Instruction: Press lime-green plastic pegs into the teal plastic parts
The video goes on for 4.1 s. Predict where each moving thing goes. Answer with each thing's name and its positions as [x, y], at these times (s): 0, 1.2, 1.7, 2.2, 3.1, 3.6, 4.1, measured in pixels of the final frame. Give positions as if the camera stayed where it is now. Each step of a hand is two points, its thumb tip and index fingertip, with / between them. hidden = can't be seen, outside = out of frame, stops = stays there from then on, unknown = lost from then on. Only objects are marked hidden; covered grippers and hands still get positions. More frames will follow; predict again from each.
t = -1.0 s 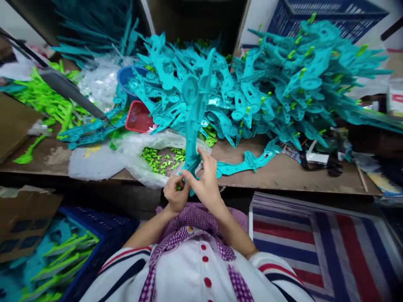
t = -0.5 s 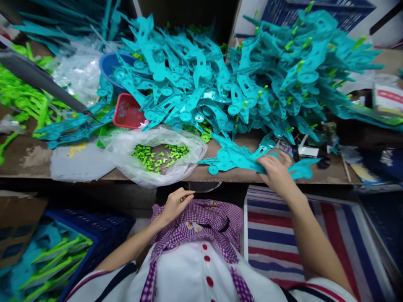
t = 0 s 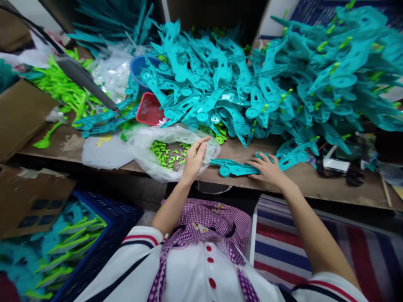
curved teal plastic part: [264, 166] [230, 130] [208, 123] [215, 120] [224, 129] [253, 162] [278, 193]
handful of lime-green pegs: hidden hidden hidden hidden [184, 153] [180, 150] [169, 166]
left hand: [207, 141]/[212, 137] [203, 170]/[205, 173] [200, 174]/[201, 172] [206, 167]/[201, 170] [195, 154]/[194, 150] [187, 146]/[185, 146] [171, 155]/[171, 156]
right hand: [251, 173]/[246, 162] [223, 131]/[219, 130] [200, 136]/[205, 130] [205, 144]/[210, 136] [216, 146]/[223, 136] unknown

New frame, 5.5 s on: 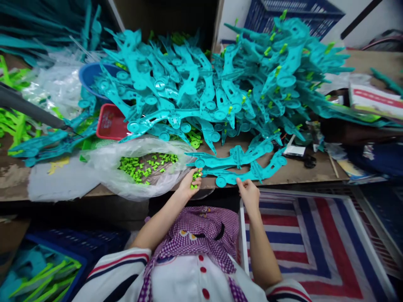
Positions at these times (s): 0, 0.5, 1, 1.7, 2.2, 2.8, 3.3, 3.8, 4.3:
handful of lime-green pegs: [196, 178] [202, 184] [198, 190] [189, 198] [204, 164] hidden hidden hidden hidden
left hand: [198, 168]/[200, 168] [204, 170]/[207, 171] [203, 171]/[203, 178] [191, 186]/[194, 187] [210, 161]/[212, 162] [216, 179]/[219, 175] [206, 184]/[211, 177] [208, 184]/[211, 180] [208, 184]/[211, 176]
right hand: [237, 178]/[242, 188] [220, 187]/[219, 183] [203, 182]/[200, 178] [194, 188]/[191, 185] [236, 170]/[237, 168] [227, 165]/[226, 164] [216, 171]/[214, 170] [212, 171]/[210, 171] [212, 169]/[211, 158]

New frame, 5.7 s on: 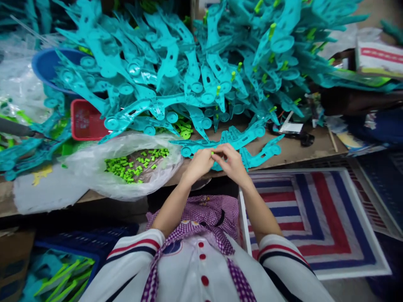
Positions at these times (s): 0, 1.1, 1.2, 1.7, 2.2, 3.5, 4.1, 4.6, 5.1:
handful of lime-green pegs: hidden hidden hidden hidden [244, 173] [175, 161] hidden hidden hidden
right hand: [213, 156]/[211, 153] [276, 140]/[272, 138] [277, 140]/[273, 139] [277, 141]/[273, 140] [238, 147]/[233, 137] [215, 155]/[214, 151] [202, 154]/[197, 152] [200, 157]/[196, 158] [199, 157]/[195, 158]

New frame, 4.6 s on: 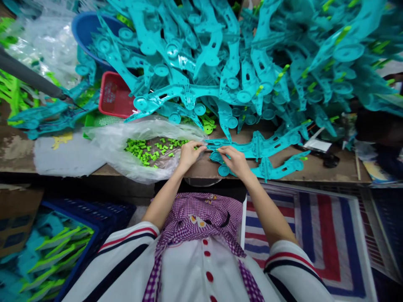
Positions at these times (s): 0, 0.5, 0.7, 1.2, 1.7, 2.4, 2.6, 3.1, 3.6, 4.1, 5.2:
handful of lime-green pegs: hidden hidden hidden [193, 149] [195, 149] [198, 150] hidden hidden hidden [241, 145] hidden
right hand: [220, 155]/[216, 155] [219, 154]/[214, 154] [218, 154]/[212, 153] [227, 145]/[224, 134] [195, 169]/[194, 166] [240, 147]/[239, 146] [230, 142]/[228, 141] [222, 145]/[221, 144] [224, 145]/[222, 139] [240, 152]/[237, 145] [308, 142]/[302, 140]

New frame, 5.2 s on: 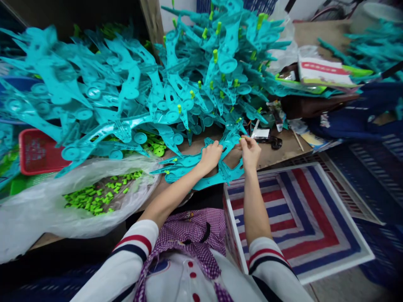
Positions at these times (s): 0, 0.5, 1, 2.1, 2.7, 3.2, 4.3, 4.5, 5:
curved teal plastic part: [208, 157] [207, 158] [207, 157] [208, 160] [206, 167] stops
curved teal plastic part: [208, 145] [208, 145] [208, 145] [208, 145] [208, 145] [208, 145] [207, 156] stops
left hand: [222, 151]/[221, 152] [220, 152]/[220, 154] [220, 153]/[221, 155] [216, 159]/[214, 160] [213, 135]/[220, 144] [209, 140]/[216, 150] [219, 150]/[220, 150] stops
right hand: [242, 139]/[241, 138] [237, 136]/[236, 134] [233, 137]/[231, 136] [227, 141]/[229, 136] [212, 152]/[210, 148] [210, 155]/[207, 151] [235, 133]/[234, 134] [235, 134]/[233, 134] [232, 134]/[230, 135]

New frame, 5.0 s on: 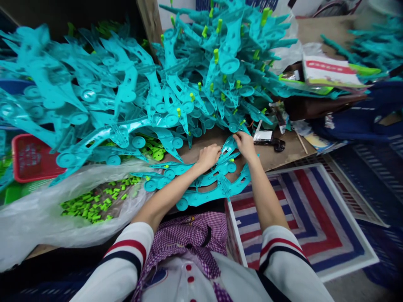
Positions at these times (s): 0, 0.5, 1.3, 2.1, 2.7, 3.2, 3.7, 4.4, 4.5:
curved teal plastic part: [224, 187] [224, 187] [218, 196] [205, 217] [213, 201] [259, 280] hidden hidden outside
curved teal plastic part: [207, 178] [207, 178] [192, 180] [193, 201] [207, 189] [249, 264] hidden hidden outside
curved teal plastic part: [209, 159] [211, 161] [207, 158] [204, 160] [207, 169] [238, 194] [218, 154] outside outside
handful of lime-green pegs: hidden hidden hidden hidden hidden hidden hidden [185, 102] [170, 123]
left hand: [221, 153]/[221, 153] [221, 153]/[220, 155] [212, 197]/[208, 186] [190, 184]/[188, 185] [213, 175]/[197, 175] [250, 232]/[257, 205] [246, 206]/[244, 173] [177, 44]/[207, 76] [149, 79]/[190, 98]
right hand: [234, 136]/[232, 137] [235, 137]/[232, 137] [235, 136]/[234, 136] [215, 201]/[217, 200] [220, 177]/[216, 171] [252, 211]/[261, 196] [225, 214]/[240, 182] [275, 23]/[265, 23] outside/[264, 8]

